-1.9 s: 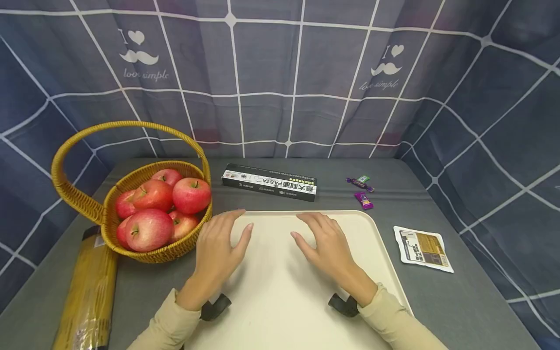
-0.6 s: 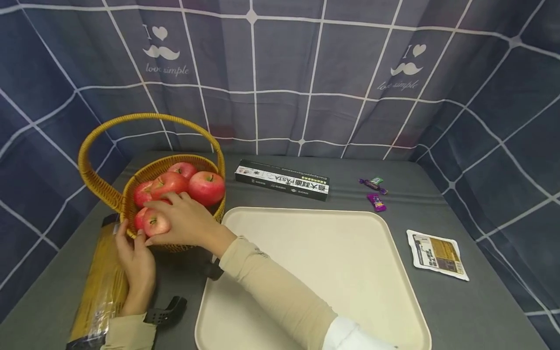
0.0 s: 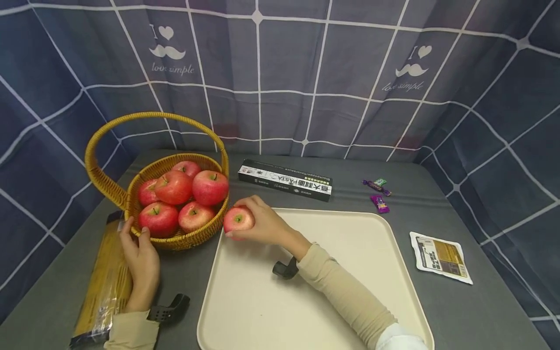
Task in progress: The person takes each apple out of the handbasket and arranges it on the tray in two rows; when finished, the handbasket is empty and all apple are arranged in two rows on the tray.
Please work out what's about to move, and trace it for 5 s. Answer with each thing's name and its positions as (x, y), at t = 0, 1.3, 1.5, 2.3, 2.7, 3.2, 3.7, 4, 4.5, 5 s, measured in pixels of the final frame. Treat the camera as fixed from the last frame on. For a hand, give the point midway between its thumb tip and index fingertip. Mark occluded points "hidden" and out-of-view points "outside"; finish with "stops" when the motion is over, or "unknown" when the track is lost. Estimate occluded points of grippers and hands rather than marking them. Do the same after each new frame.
red apple: (210, 188) (222, 188) (264, 193) (290, 225) stops
orange-red apple: (173, 188) (173, 188) (173, 188) (173, 188) (173, 188) (171, 188) (258, 178) (331, 207) (343, 227) (342, 229)
right hand: (227, 222) (214, 183) (253, 193) (263, 217) (183, 191) (159, 188) (254, 179) (329, 209) (342, 231) (316, 198)

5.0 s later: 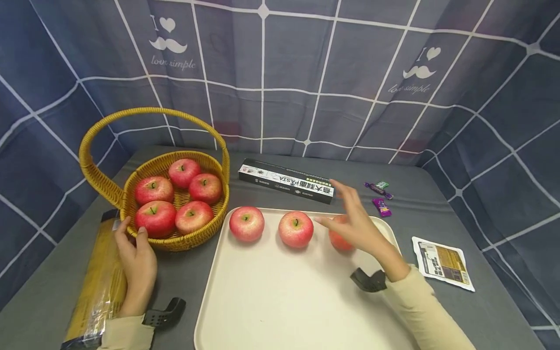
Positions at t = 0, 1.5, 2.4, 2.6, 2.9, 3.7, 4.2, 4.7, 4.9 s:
red apple: (194, 218) (369, 210) (384, 236) stops
red apple: (156, 219) (156, 219) (156, 219) (156, 219) (156, 219) (156, 219) (152, 218) (213, 268) (232, 300)
right hand: (321, 201) (363, 206) (385, 234) (388, 236) (389, 236) (173, 212) (140, 218) (202, 275) (224, 313)

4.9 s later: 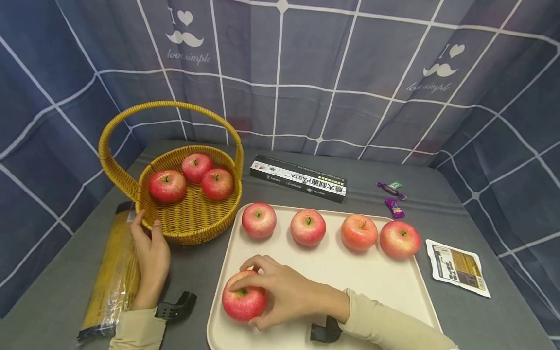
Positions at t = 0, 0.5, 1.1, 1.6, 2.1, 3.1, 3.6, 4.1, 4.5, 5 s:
red apple: (217, 184) (217, 184) (216, 188) (209, 190) (267, 227) (318, 298) stops
right hand: (237, 309) (216, 241) (198, 172) (194, 186) (255, 236) (271, 236) (187, 170) (179, 172) (181, 172) (185, 170)

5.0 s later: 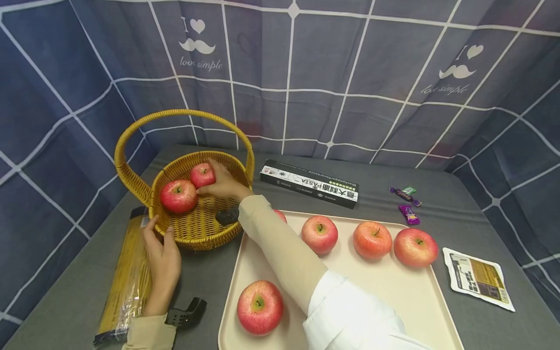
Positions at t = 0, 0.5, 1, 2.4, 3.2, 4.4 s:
red apple: (204, 175) (208, 185) (300, 213) (395, 312) stops
red apple: (178, 196) (178, 196) (178, 196) (178, 196) (182, 209) (382, 221)
right hand: (197, 175) (191, 176) (287, 215) (355, 212) (177, 202) (370, 223)

